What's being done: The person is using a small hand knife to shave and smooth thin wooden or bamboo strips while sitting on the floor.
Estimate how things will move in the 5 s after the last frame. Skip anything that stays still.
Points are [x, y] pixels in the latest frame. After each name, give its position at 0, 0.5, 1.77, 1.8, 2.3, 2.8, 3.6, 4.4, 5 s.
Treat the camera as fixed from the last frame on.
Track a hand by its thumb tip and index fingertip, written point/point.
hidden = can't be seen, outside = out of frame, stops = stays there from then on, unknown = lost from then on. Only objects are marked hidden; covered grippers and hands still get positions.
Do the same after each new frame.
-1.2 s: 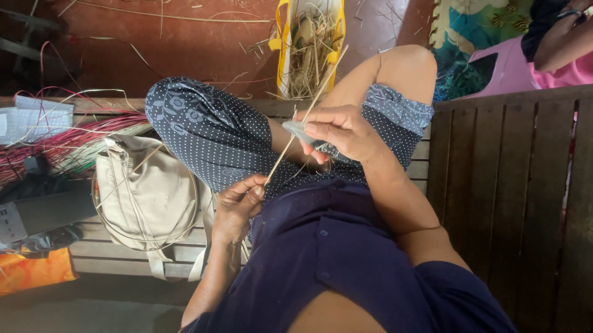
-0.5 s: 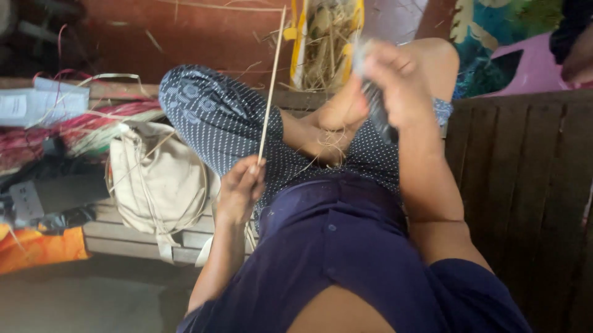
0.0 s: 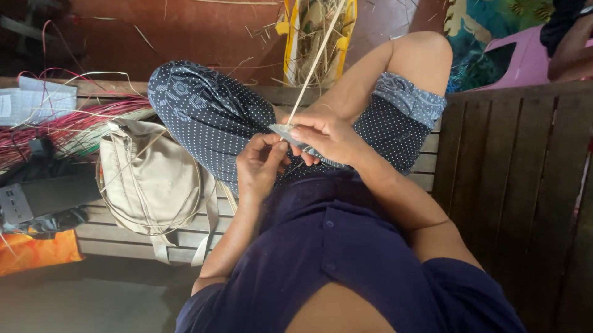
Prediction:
thin bamboo strip: [310, 72] [320, 73] [316, 78] [318, 77] [315, 98] [303, 120] [313, 85] [237, 91] [300, 109]
small knife with dark wrapped handle: [306, 146] [307, 143] [309, 150] [310, 149] [322, 136] [339, 102] [335, 98] [307, 137] [358, 95]
left hand: [284, 145]/[283, 144] [283, 146]/[280, 147] [283, 155]/[283, 153] [283, 155]/[284, 153] [280, 172]/[281, 167] [269, 186]/[270, 181] [280, 156]/[281, 150] [259, 87]/[252, 88] [257, 159]/[255, 146]
right hand: [296, 134]/[280, 125] [300, 130]/[287, 127] [301, 138]/[286, 140] [301, 136]/[289, 142] [314, 121]/[299, 126] [328, 87]/[322, 93] [325, 84]/[313, 66] [302, 122]/[282, 96] [360, 68]/[348, 66]

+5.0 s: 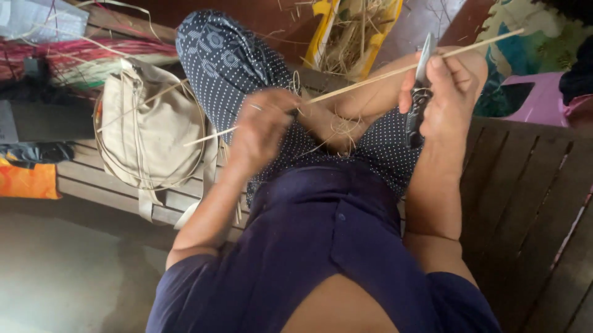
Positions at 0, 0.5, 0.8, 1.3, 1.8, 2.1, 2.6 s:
thin bamboo strip: [357, 85] [375, 71] [379, 61] [383, 61] [384, 63] [381, 74] [365, 78]
small knife with dark wrapped handle: [420, 91] [395, 97] [338, 134] [355, 128] [354, 130] [362, 130] [369, 118]
left hand: [290, 124]/[295, 110] [300, 131]/[305, 124] [313, 121]/[311, 120] [315, 129]/[312, 128] [324, 127]/[321, 127] [317, 140]/[313, 138] [301, 154]/[300, 148]
right hand: [436, 63]/[421, 56] [393, 71]/[385, 61] [333, 117]/[318, 116] [349, 112]/[333, 103] [349, 115]/[334, 106] [357, 113]/[344, 117] [362, 101]/[351, 90]

